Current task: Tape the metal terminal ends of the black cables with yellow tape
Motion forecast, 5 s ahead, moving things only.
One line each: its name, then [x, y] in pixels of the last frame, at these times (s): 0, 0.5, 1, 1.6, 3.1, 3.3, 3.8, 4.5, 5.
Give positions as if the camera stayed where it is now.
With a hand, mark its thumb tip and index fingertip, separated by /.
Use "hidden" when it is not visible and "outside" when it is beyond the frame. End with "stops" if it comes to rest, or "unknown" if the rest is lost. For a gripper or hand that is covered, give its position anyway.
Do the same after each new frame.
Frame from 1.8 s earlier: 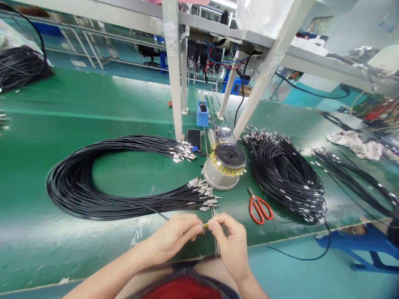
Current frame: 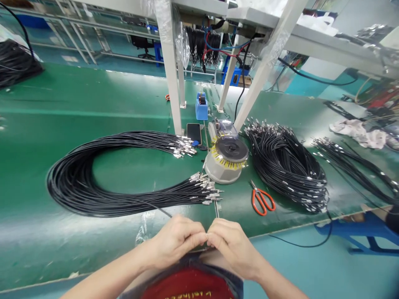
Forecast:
black cable with metal terminals: [204, 237] [206, 227] [206, 232] stops
piece of yellow tape: hidden hidden hidden hidden [210, 194] [203, 206] [202, 201] [199, 207] [202, 211]
left hand: [207, 235]/[205, 248] [209, 226]/[209, 240] [199, 231]/[203, 231] [202, 209]/[203, 210] [192, 208]/[198, 208] [193, 204]/[198, 204] [194, 207]/[201, 202] [191, 209]/[197, 209] [199, 211]/[202, 209]
right hand: [210, 233]/[209, 252] [212, 223]/[210, 241] [214, 227]/[215, 244] [230, 205]/[226, 212] [208, 202]/[209, 201] [204, 210]/[205, 211] [202, 205]/[202, 207] [210, 200]/[206, 198] [205, 207]/[205, 212]

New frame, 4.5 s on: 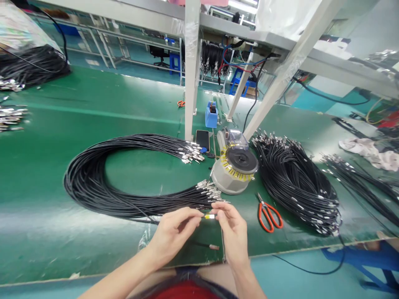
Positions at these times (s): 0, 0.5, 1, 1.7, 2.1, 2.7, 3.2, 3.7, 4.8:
black cable with metal terminals: [209, 217] [210, 221] [211, 220] [211, 230] [211, 245] [215, 244] stops
piece of yellow tape: [206, 217] [209, 221] [210, 220] [208, 230] hidden hidden hidden hidden hidden
piece of yellow tape: hidden hidden hidden hidden hidden [252, 179] [220, 204] [226, 206] [211, 222]
left hand: [199, 218]/[204, 218] [206, 221]/[209, 219] [196, 227]/[205, 220] [208, 231]/[205, 246] [205, 234]/[209, 232] [206, 215]/[206, 216] [210, 214]/[214, 216] [207, 216]/[212, 217] [207, 224]/[209, 230]
right hand: [218, 211]/[213, 207] [213, 218]/[212, 222] [213, 214]/[213, 222] [211, 225]/[211, 233] [219, 236]/[219, 244] [256, 174]/[252, 179] [222, 211]/[221, 208] [223, 214]/[222, 210] [211, 219]/[209, 217]

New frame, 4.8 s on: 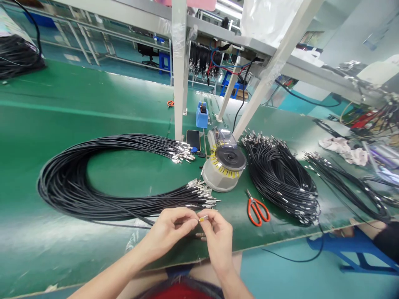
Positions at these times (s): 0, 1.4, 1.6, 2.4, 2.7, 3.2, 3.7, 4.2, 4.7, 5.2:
black cable with metal terminals: [202, 218] hidden [206, 241] [200, 234] stops
black cable with metal terminals: hidden hidden hidden [213, 214] [213, 211] [209, 208] [206, 208] [206, 212] [207, 218] [206, 219]
piece of yellow tape: hidden hidden hidden hidden hidden [242, 184] [206, 214] [206, 214] [206, 219] [208, 219]

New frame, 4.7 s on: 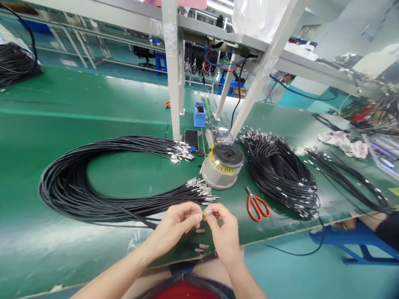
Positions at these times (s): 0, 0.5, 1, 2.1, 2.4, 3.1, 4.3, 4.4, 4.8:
black cable with metal terminals: [206, 214] [205, 216] [207, 219] [207, 231] [206, 228] [202, 231] [205, 237] stops
piece of yellow tape: [204, 216] [207, 216] [208, 219] [207, 231] hidden hidden hidden hidden hidden
left hand: [203, 214]/[204, 218] [207, 220]/[207, 212] [198, 225]/[207, 219] [205, 231]/[200, 246] [205, 228]/[205, 245] [198, 229]/[200, 230] [205, 238]/[201, 242] stops
right hand: [207, 211]/[205, 212] [213, 213]/[210, 219] [211, 213]/[208, 221] [213, 227]/[209, 244] [211, 223]/[208, 241] [208, 229]/[204, 232] [212, 234]/[210, 244] [211, 235]/[209, 246] [223, 226]/[218, 227]

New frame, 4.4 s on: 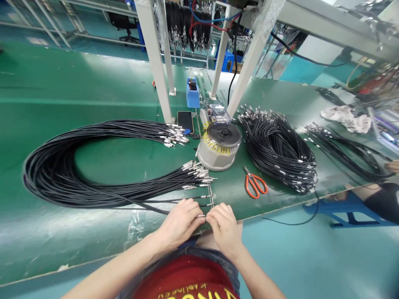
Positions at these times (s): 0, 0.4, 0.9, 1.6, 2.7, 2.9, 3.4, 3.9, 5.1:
black cable with metal terminals: [204, 197] [204, 197] [210, 200] [212, 206] [197, 183] [195, 186] [195, 189] [197, 195] [198, 197]
piece of yellow tape: hidden hidden hidden hidden [206, 186] [199, 190] [197, 192] [200, 196] [202, 199]
left hand: [204, 216]/[201, 221] [204, 218]/[202, 222] [206, 201]/[207, 200] [208, 205]/[210, 207] [194, 187]/[196, 195] [194, 188]/[195, 199] [194, 191]/[194, 202] [196, 196]/[193, 208] [189, 209]/[199, 200]
right hand: [210, 213]/[208, 223] [221, 204]/[216, 206] [217, 200]/[215, 201] [219, 202]/[218, 205] [210, 186]/[205, 190] [201, 190]/[198, 195] [201, 189]/[199, 197] [207, 191]/[203, 190] [205, 195]/[203, 203]

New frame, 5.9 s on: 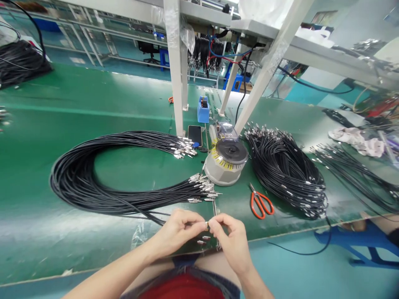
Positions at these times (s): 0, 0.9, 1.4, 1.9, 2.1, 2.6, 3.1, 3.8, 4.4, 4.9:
black cable with metal terminals: hidden [208, 194] [208, 194] [212, 191] [211, 195] [201, 196] [202, 197] [204, 203] [208, 207] [203, 214]
piece of yellow tape: hidden hidden hidden hidden [230, 169] [206, 199] [203, 196] [203, 205] [208, 208] [204, 214]
left hand: [206, 223]/[204, 238] [188, 195]/[188, 197] [193, 196]/[195, 195] [206, 190]/[207, 191] [202, 196]/[208, 196] [196, 198]/[199, 203] [196, 199]/[199, 205] [196, 205]/[195, 216] [200, 219]/[211, 215] [200, 216]/[193, 230]
right hand: [211, 220]/[209, 230] [217, 196]/[214, 199] [218, 192]/[215, 193] [233, 184]/[230, 179] [235, 167]/[230, 170] [208, 203]/[203, 206] [203, 199]/[200, 205] [209, 199]/[205, 197] [211, 202]/[211, 214] [210, 207]/[208, 217]

